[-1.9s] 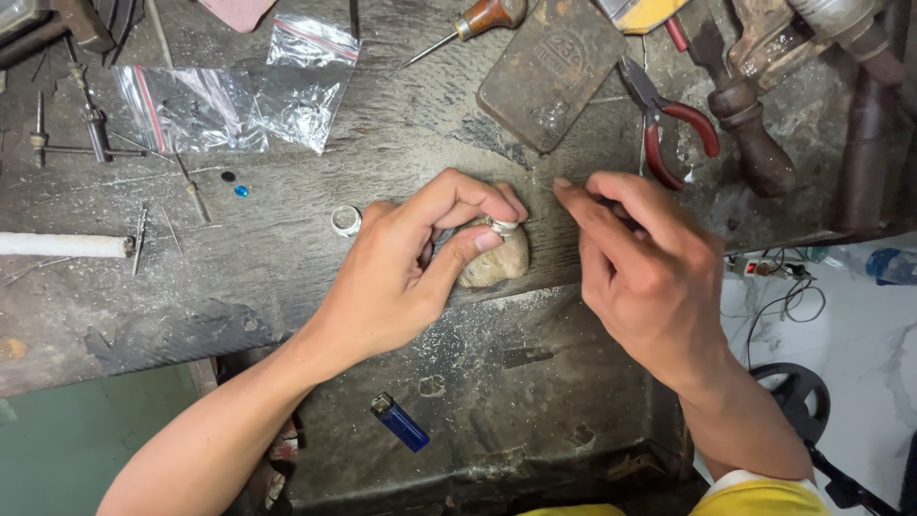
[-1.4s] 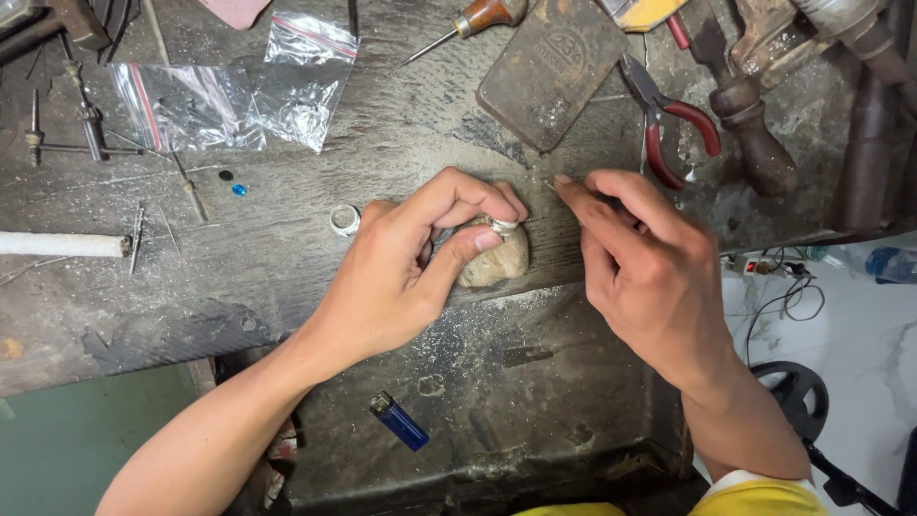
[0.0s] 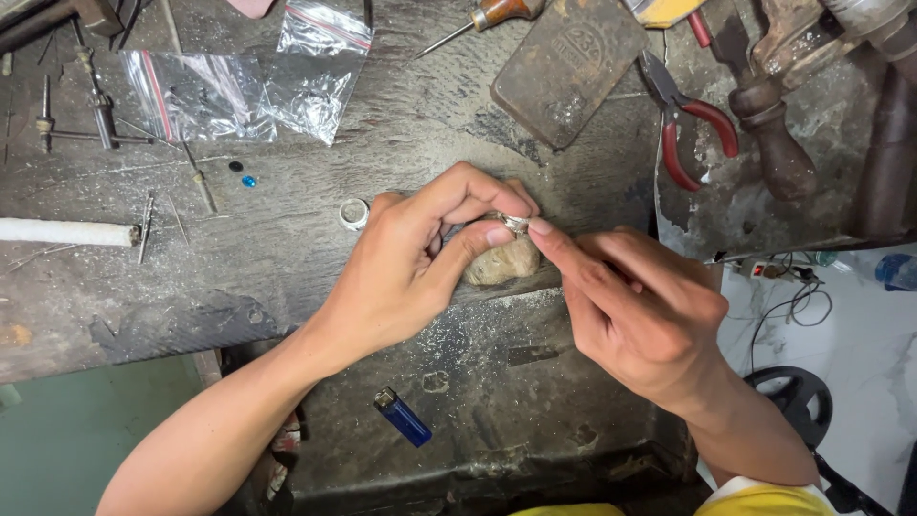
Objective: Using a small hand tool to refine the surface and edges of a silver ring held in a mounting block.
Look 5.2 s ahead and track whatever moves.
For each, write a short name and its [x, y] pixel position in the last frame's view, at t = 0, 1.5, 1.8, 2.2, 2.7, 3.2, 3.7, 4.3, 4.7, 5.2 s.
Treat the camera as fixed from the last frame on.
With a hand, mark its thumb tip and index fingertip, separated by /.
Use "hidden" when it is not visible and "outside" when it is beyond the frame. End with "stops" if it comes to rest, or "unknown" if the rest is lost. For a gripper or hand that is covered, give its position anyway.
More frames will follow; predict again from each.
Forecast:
thin red-handled metal tool: hidden hidden hidden [667, 117] [623, 205] [636, 209] stops
right hand: [559, 237]/[541, 224] [558, 262]/[529, 236] [598, 220]/[579, 203] [634, 109]/[594, 92] [603, 208]/[563, 177] [596, 208]/[570, 181] [606, 205]/[574, 177] stops

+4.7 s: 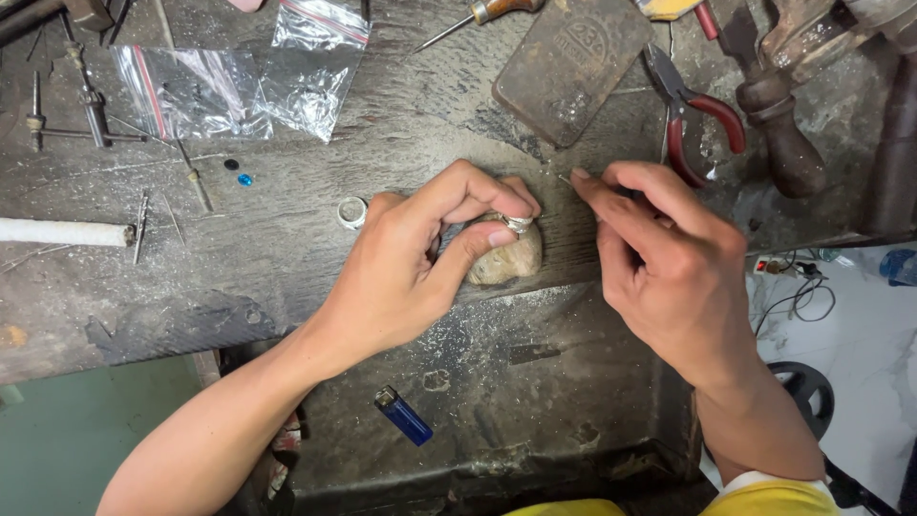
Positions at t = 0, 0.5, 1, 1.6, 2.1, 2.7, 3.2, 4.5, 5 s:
right hand: [614, 199]/[577, 173] [609, 202]/[579, 175] [618, 197]/[585, 174] [579, 233]/[552, 227] [575, 230]/[541, 222] [561, 235]/[540, 223] [572, 244]/[538, 231] [567, 270]/[532, 238] [576, 264]/[557, 236]

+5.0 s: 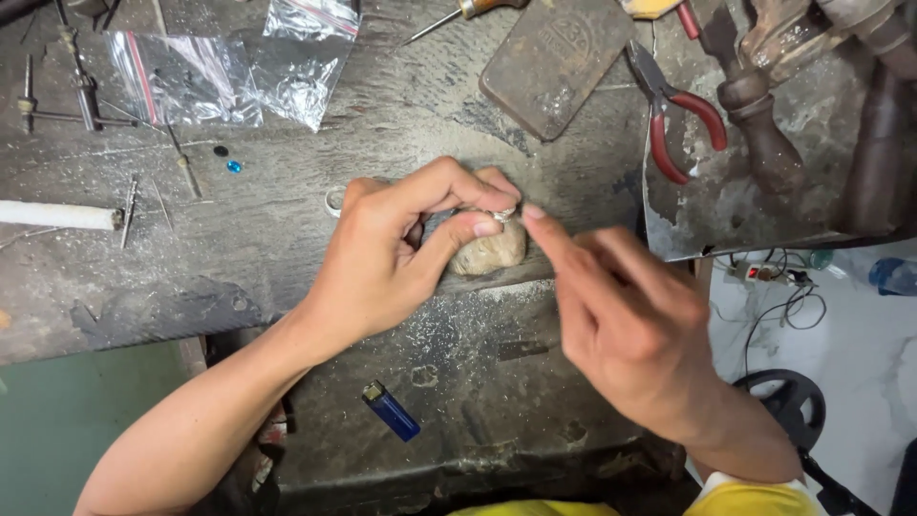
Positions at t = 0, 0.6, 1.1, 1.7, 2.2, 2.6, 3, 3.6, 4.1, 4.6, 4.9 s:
silver ring: [504, 214] [491, 211] [489, 212] [494, 203] [485, 204] [490, 207] [491, 209] [487, 211] [491, 210] stops
pointed graver with wooden handle: [468, 7] [468, 7] [468, 7] [468, 7] [508, 108] [541, 190] [571, 266] [506, 217] stops
left hand: [499, 220]/[506, 206] [481, 222]/[487, 208] [488, 225]/[502, 201] [492, 220]/[488, 208] [475, 207]/[494, 190] [480, 215]/[483, 214] [482, 217]/[476, 219] [474, 211]/[456, 222] [480, 207]/[461, 224] stops
right hand: [558, 252]/[538, 222] [592, 201]/[551, 184] [575, 190]/[555, 172] [522, 52]/[512, 46] outside [551, 234]/[523, 212] [531, 236]/[512, 207] [524, 231]/[508, 212] [525, 230]/[510, 209] [531, 233]/[524, 236] [525, 232]/[523, 243]

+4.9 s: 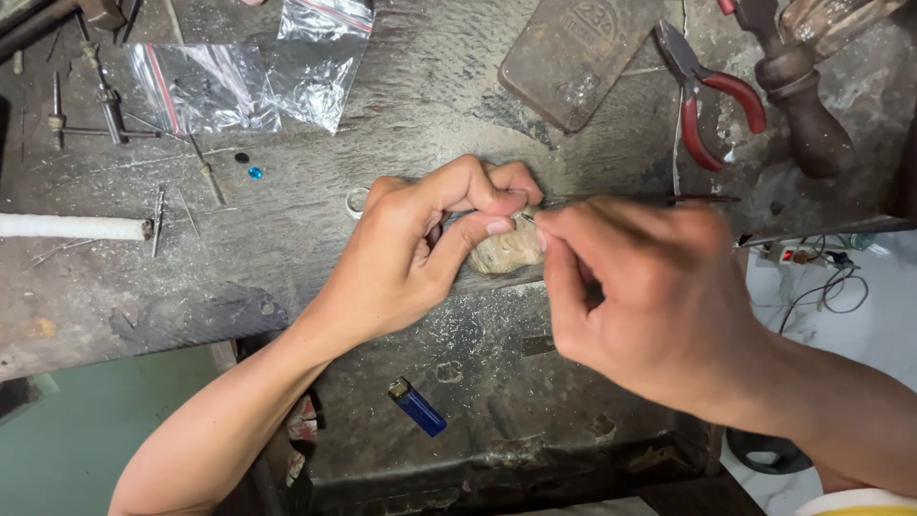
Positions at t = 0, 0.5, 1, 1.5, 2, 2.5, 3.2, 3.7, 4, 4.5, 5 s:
pointed graver with wooden handle: [533, 219] [533, 219] [532, 219] [532, 219] [533, 219] hidden hidden hidden hidden hidden [590, 249]
right hand: [551, 230]/[549, 242] [552, 227]/[545, 237] [547, 227]/[536, 234] [553, 222]/[541, 241] [561, 219]/[544, 252] [559, 221]/[550, 255] [557, 220]/[561, 270] [565, 228]/[567, 283] [541, 213]/[592, 283] [549, 237]/[530, 209] [551, 224]/[532, 216]

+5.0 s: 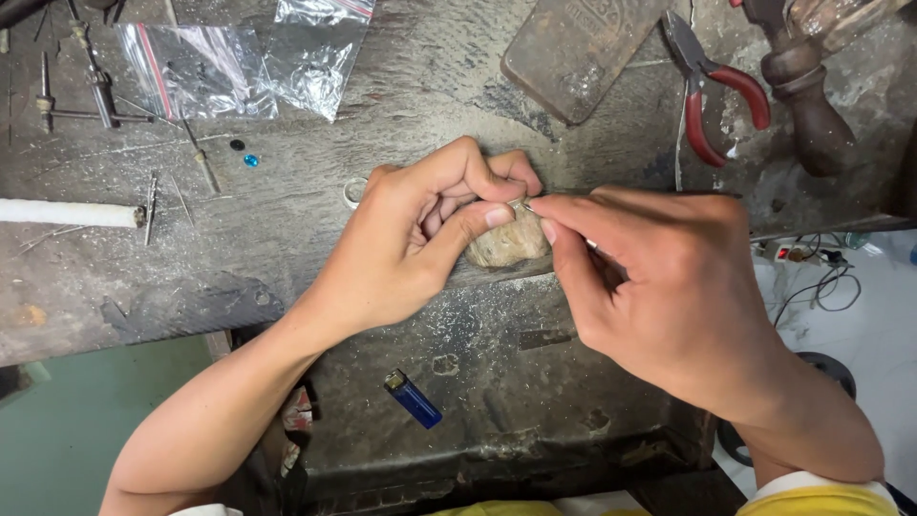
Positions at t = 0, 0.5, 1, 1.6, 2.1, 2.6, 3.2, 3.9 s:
pointed graver with wooden handle: [590, 244] [598, 246] [595, 238] hidden hidden hidden [528, 210] hidden
left hand: [508, 205]/[485, 219] [506, 205]/[484, 217] [505, 204]/[487, 216] [504, 207]/[484, 217] [501, 211]/[488, 217] [505, 210]/[483, 222] [499, 213]/[480, 220] [492, 215]/[478, 225]
right hand: [552, 218]/[532, 209] [549, 216]/[532, 207] [548, 216]/[542, 222] [556, 224]/[554, 254] [551, 217]/[546, 259] [551, 213]/[545, 255] [541, 211]/[527, 230] [559, 218]/[554, 274]

